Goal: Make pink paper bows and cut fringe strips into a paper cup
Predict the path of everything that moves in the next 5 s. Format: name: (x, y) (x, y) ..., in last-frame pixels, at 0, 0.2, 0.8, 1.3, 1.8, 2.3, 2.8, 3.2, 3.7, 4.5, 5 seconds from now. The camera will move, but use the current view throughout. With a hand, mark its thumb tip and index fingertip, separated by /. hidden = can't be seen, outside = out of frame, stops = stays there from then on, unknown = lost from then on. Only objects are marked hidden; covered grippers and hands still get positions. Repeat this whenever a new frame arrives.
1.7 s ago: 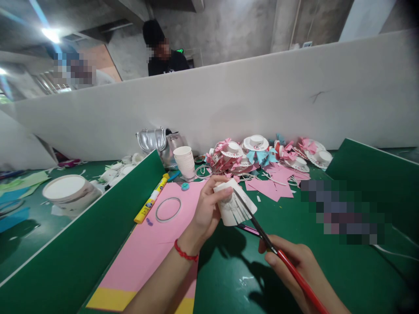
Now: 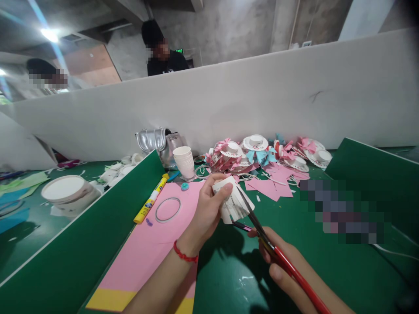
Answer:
right hand: (271, 271)/(250, 239) (265, 264)/(248, 236) (273, 254)/(246, 241) (265, 258)/(247, 238) (263, 257)/(248, 240) (266, 254)/(249, 246) (264, 252)/(252, 250) (261, 250)/(253, 254) (259, 250)/(257, 259) (257, 248)/(259, 262) (258, 263)/(247, 242)

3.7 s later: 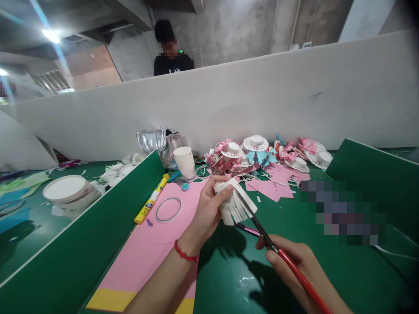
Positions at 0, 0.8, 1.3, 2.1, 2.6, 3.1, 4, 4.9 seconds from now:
right hand: (259, 250)/(257, 260) (258, 249)/(260, 263) (258, 264)/(248, 242) (266, 266)/(248, 237) (264, 260)/(248, 246) (265, 255)/(250, 245) (262, 251)/(252, 255) (258, 250)/(258, 264)

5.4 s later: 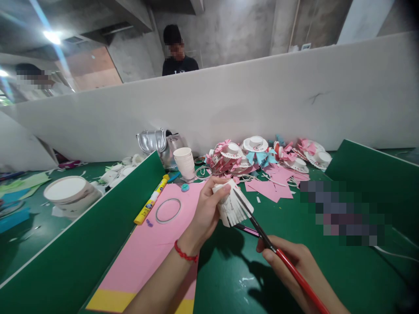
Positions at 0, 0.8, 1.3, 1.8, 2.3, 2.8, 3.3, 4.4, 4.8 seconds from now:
white fringed paper cup: (232, 202) (223, 194) (233, 201) stops
left hand: (230, 186)/(226, 186) (220, 177)/(215, 172) (232, 184)/(227, 181) (233, 185)/(228, 181) stops
right hand: (257, 249)/(260, 264) (259, 278)/(252, 233) (262, 268)/(251, 238) (260, 261)/(247, 232) (261, 255)/(250, 250) (258, 250)/(251, 259) (260, 246)/(257, 266) stops

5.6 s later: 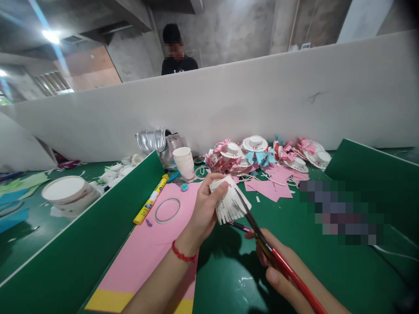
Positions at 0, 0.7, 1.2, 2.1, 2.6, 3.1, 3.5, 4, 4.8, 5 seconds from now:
right hand: (265, 270)/(250, 233) (261, 269)/(244, 236) (261, 260)/(245, 244) (259, 254)/(251, 257) (258, 253)/(255, 263) (256, 252)/(259, 267) (254, 253)/(260, 268) (258, 267)/(248, 246) (270, 264)/(246, 241) (266, 267)/(246, 245)

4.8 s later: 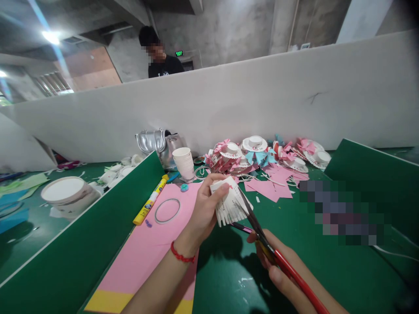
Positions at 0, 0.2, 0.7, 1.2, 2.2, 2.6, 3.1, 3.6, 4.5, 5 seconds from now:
left hand: (228, 185)/(224, 181) (229, 185)/(223, 181) (228, 185)/(224, 182) (229, 186)/(224, 183) (229, 187)/(225, 183) (230, 187)/(226, 183) (229, 187)/(225, 183) (230, 186)/(226, 183) (226, 183)/(218, 174) (236, 194)/(227, 181)
right hand: (270, 265)/(246, 241) (266, 267)/(246, 246) (267, 259)/(248, 247) (263, 252)/(250, 252) (256, 248)/(257, 264) (256, 248)/(259, 264) (257, 249)/(262, 266) (256, 248)/(262, 266) (269, 273)/(249, 241) (266, 278)/(248, 237)

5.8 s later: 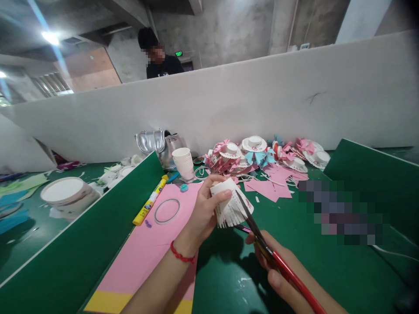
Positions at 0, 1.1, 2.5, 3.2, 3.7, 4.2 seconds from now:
right hand: (266, 272)/(244, 236) (263, 255)/(249, 257) (257, 252)/(258, 270) (257, 272)/(244, 243) unknown

